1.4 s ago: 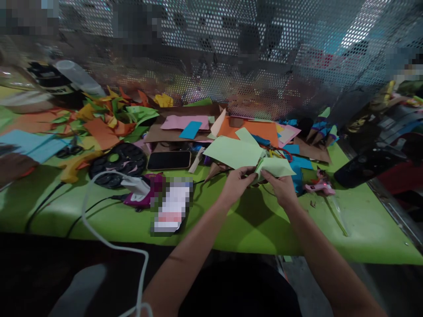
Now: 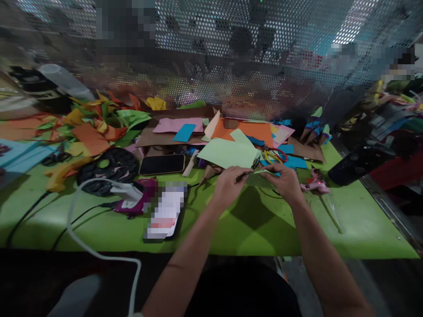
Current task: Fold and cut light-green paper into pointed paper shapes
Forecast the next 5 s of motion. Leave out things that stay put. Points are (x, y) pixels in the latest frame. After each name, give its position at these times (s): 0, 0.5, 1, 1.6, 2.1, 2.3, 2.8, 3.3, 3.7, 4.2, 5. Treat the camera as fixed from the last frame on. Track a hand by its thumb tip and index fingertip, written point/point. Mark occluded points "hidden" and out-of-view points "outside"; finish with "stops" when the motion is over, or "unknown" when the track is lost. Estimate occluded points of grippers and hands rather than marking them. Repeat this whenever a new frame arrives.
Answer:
small folded light-green paper: (260, 175) (262, 179) (258, 174) (259, 173) (259, 173) (259, 173) (259, 174) (259, 175) (255, 162) (261, 159) (259, 161)
left hand: (246, 176)/(253, 172) (247, 176)/(253, 173) (248, 173)/(246, 171) (244, 169)/(244, 167) (244, 170)/(243, 169) (243, 169)/(242, 171) (243, 170)/(243, 161) (248, 176)/(250, 179) (237, 164)/(236, 173) (242, 167)/(242, 170) (245, 171)/(242, 179)
right hand: (260, 173)/(260, 172) (262, 172)/(261, 170) (269, 168)/(270, 167) (268, 168)/(270, 167) (269, 169)/(269, 167) (268, 169)/(269, 168) (268, 170)/(268, 169) (263, 174)/(263, 173) (277, 163)/(278, 157) (250, 175)/(250, 173) (263, 167)/(268, 161)

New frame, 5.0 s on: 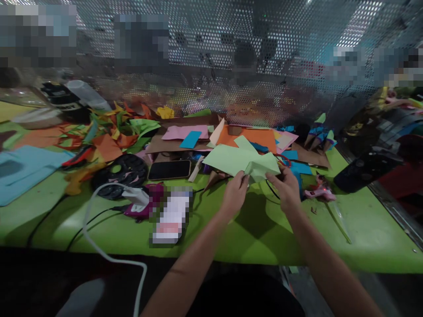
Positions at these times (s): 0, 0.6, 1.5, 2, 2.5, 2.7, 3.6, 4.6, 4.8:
small folded light-green paper: (263, 166) (265, 184) (265, 186) (264, 184) (260, 186) (262, 192) (269, 190) (265, 187) (265, 187)
left hand: (249, 176)/(246, 185) (253, 189)/(254, 194) (249, 180)/(248, 189) (249, 181)/(248, 181) (255, 184)/(255, 185) (254, 184)/(254, 189) (255, 180)/(253, 188) (254, 178)/(250, 187) (254, 178)/(250, 186)
right hand: (267, 173)/(272, 166) (261, 182)/(263, 182) (269, 176)/(270, 177) (270, 175)/(270, 176) (262, 181)/(263, 182) (260, 181)/(260, 183) (266, 178)/(261, 176) stops

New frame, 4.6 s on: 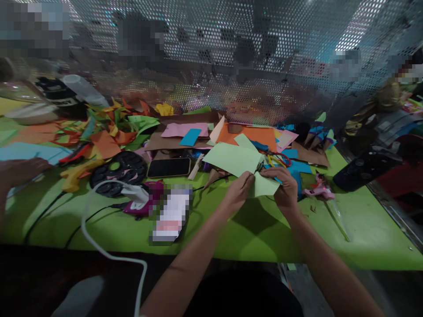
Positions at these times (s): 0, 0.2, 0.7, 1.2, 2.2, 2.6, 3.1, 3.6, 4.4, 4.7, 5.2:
small folded light-green paper: (265, 185) (265, 185) (258, 182) (256, 183) (257, 182) (258, 186) (258, 177) (257, 179) (265, 175) stops
left hand: (254, 177)/(250, 186) (254, 176)/(250, 185) (254, 174)/(253, 171) (253, 174)/(251, 172) (248, 172)/(244, 173) (251, 174)/(246, 177) (248, 175)/(248, 178) (247, 176)/(251, 176) (256, 179)/(260, 172) stops
right hand: (266, 177)/(261, 175) (264, 177)/(259, 174) (268, 180)/(254, 176) (265, 175)/(266, 173) (275, 173)/(274, 170) (277, 176)/(275, 171) (279, 170)/(275, 161) (262, 180)/(263, 179) (258, 181)/(255, 177) (261, 178)/(257, 176) (262, 175)/(262, 178)

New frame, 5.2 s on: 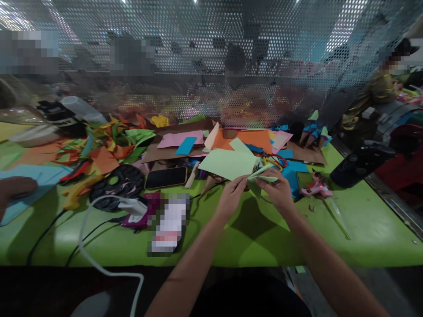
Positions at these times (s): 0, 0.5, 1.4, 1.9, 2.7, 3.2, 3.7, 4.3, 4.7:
small folded light-green paper: (260, 177) (251, 178) (254, 187) (256, 189) (252, 187) (254, 190) (257, 189) (254, 186) (253, 184)
left hand: (250, 179)/(255, 176) (241, 175)/(243, 176) (250, 182)/(250, 179) (251, 186)/(252, 179) (248, 183)/(248, 182) (250, 183)/(250, 185) (248, 180)/(246, 184) (255, 187)/(251, 186) (251, 183)/(248, 182)

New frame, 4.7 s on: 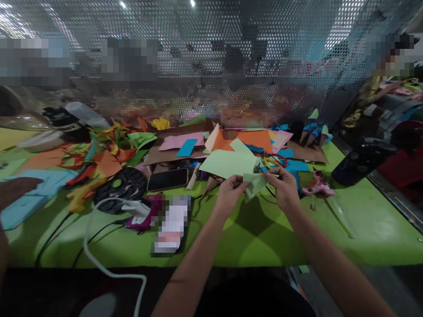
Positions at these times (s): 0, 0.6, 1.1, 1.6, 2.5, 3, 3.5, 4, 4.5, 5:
small folded light-green paper: (254, 184) (258, 182) (258, 181) (258, 181) (260, 180) (259, 177) (259, 176) (259, 181) (257, 184) (252, 186)
left hand: (251, 183)/(248, 182) (250, 185)/(250, 186) (249, 183)/(249, 184) (247, 180)/(246, 189) (247, 180)/(247, 184) (241, 182)/(242, 177) (236, 177)/(236, 176) (246, 180)/(246, 185) (246, 181)/(246, 187) (249, 183)/(251, 185)
right hand: (264, 173)/(267, 176) (260, 178)/(263, 179) (262, 177)/(265, 177) (264, 175)/(267, 176) (269, 172)/(272, 173) (268, 172)/(271, 173) (270, 170)/(274, 172) (266, 174)/(270, 175) (262, 177)/(265, 178) (256, 183)/(259, 184)

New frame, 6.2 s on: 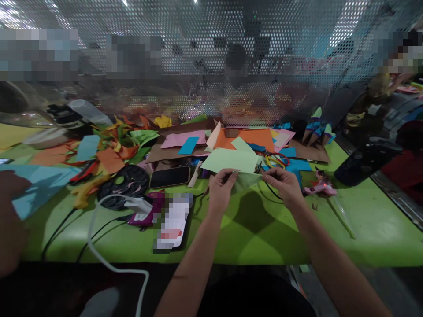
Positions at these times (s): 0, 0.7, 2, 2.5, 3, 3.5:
small folded light-green paper: (248, 179) (247, 186) (245, 187) (249, 186) (253, 188) (256, 193)
left hand: (238, 172)/(237, 173) (243, 176)/(244, 178) (243, 175)/(240, 177) (252, 181)/(250, 184) (252, 185)/(255, 185) (253, 193)/(256, 194)
right hand: (263, 175)/(264, 177) (256, 183)/(257, 182) (256, 182)/(260, 183) stops

